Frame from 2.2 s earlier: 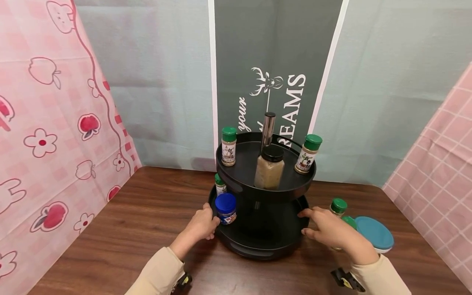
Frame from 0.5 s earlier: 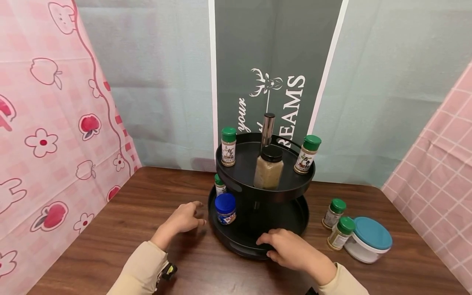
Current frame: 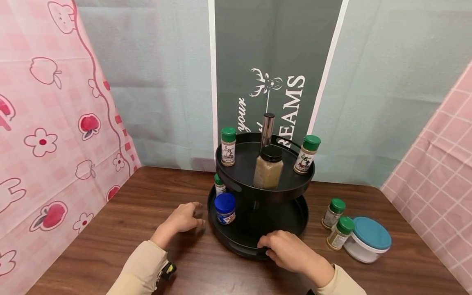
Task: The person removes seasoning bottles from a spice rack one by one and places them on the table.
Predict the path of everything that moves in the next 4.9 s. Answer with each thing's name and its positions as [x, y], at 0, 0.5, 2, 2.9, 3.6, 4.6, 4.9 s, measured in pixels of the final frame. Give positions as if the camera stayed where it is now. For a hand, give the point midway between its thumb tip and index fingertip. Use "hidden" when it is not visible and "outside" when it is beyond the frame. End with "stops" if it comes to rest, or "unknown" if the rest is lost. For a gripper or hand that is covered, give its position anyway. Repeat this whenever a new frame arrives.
left hand: [207, 216] [208, 220] [221, 255] [231, 270] [234, 265] [237, 262] [244, 248]
right hand: [269, 255] [273, 255] [305, 243] [310, 237] [307, 220] [309, 228] [311, 222]

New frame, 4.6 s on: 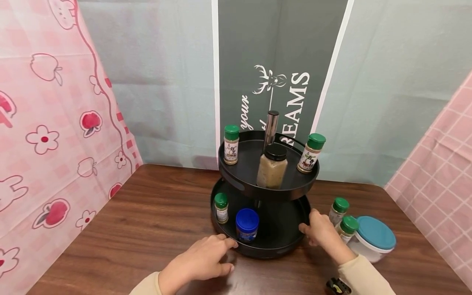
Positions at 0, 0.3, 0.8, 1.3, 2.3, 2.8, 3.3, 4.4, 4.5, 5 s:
small jar with blue lid: [247, 225] [247, 225] [247, 225] [251, 225] [252, 225] [253, 227] [250, 225] [243, 231] [241, 231] [225, 230]
left hand: [240, 261] [247, 247] [252, 235] [259, 230] [262, 225] [262, 230] [262, 226] [254, 235] [252, 235] [234, 232]

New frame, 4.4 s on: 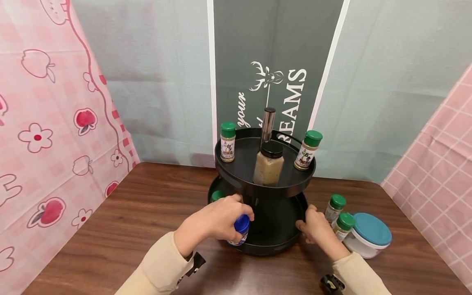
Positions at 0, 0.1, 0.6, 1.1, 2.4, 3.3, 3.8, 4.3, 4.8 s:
small jar with blue lid: [240, 229] [238, 229] [221, 228] [204, 226] [191, 204] [183, 206] stops
left hand: [251, 232] [249, 233] [231, 229] [213, 229] [196, 202] [189, 203] [188, 202] [192, 198] [205, 199]

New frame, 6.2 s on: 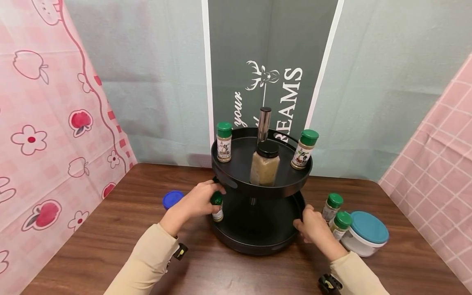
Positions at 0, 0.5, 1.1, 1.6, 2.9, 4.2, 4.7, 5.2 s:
green-capped seasoning bottle: [217, 206] [217, 207] [216, 201] [214, 200] [199, 194] [195, 203] [197, 205] [198, 206]
left hand: [226, 202] [225, 204] [225, 196] [223, 194] [207, 189] [203, 198] stops

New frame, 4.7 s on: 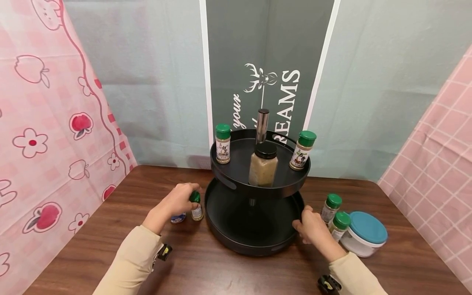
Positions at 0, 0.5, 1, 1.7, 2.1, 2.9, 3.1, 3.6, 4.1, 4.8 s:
left hand: [203, 201] [204, 202] [204, 203] [206, 200] [207, 197] [217, 187] [219, 184] [227, 172] [239, 158] [268, 149]

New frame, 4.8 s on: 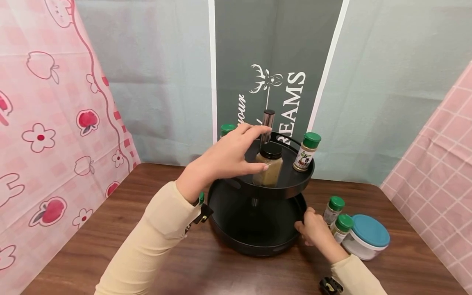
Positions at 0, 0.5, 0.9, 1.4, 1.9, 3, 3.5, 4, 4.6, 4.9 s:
square spice jar with black lid: [268, 165] [268, 165] [270, 165] [269, 166] [268, 164] [260, 155] [248, 152] [235, 154] [217, 158] [211, 162]
left hand: [274, 149] [285, 155] [290, 160] [287, 162] [286, 156] [278, 143] [265, 139] [251, 141] [232, 147] [225, 153]

